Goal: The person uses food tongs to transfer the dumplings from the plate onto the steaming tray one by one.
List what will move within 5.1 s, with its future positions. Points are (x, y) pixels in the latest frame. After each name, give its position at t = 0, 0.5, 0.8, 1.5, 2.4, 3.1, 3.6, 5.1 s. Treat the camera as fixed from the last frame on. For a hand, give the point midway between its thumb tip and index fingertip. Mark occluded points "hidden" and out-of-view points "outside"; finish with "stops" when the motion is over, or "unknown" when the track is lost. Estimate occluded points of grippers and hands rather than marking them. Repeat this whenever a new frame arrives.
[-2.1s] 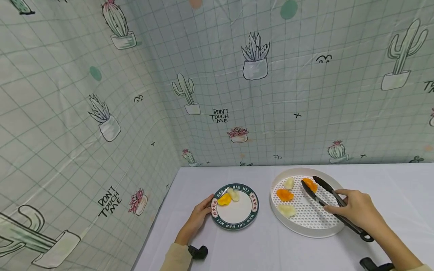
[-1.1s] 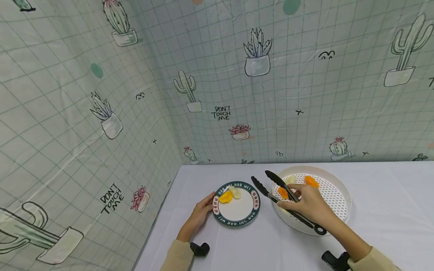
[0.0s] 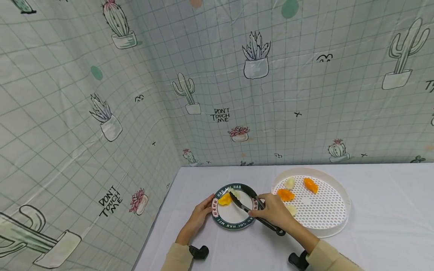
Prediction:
black food tongs: (256, 211) (255, 212) (255, 213) (256, 212) (294, 218) (330, 223) (336, 222) (287, 214)
pale white dumpling: (235, 194) (235, 194) (235, 194) (235, 193) (262, 190) (296, 192) (303, 196) hidden
right hand: (253, 204) (251, 205) (250, 206) (252, 206) (287, 209) (322, 213) (327, 213) (279, 206)

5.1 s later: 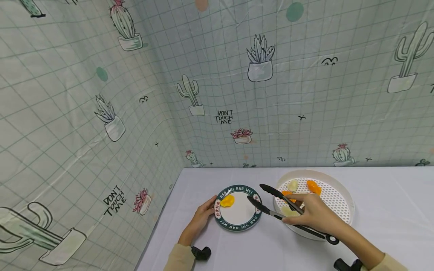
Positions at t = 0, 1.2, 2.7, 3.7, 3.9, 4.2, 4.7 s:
black food tongs: (292, 215) (258, 215) (253, 215) (259, 216) (261, 216) (269, 218) (297, 218)
yellow dumpling: (227, 201) (227, 201) (226, 201) (230, 200) (232, 199) (238, 198) (260, 194)
right hand: (283, 207) (254, 208) (248, 210) (253, 210) (255, 210) (262, 211) (288, 210)

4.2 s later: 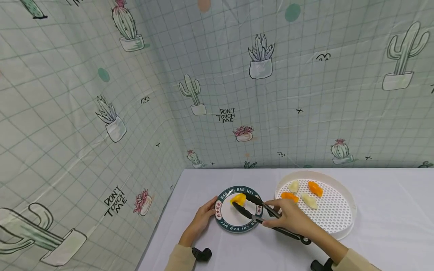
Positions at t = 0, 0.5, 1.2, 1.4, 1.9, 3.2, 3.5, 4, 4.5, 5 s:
black food tongs: (270, 219) (299, 219) (337, 227) (345, 228) (361, 235) (369, 233) (356, 225) (320, 220) (287, 219) (267, 223)
yellow dumpling: (239, 199) (261, 195) (292, 195) (298, 195) (310, 202) (318, 216) stops
right hand: (263, 212) (289, 212) (326, 217) (335, 218) (348, 222) (353, 220) (344, 213) (311, 211) (280, 210) (261, 215)

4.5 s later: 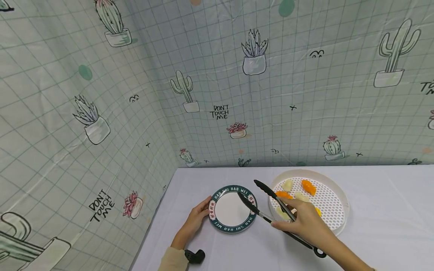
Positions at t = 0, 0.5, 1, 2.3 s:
black food tongs: (282, 218) (262, 222) (253, 225) (252, 233)
right hand: (275, 209) (256, 214) (248, 216) (253, 223)

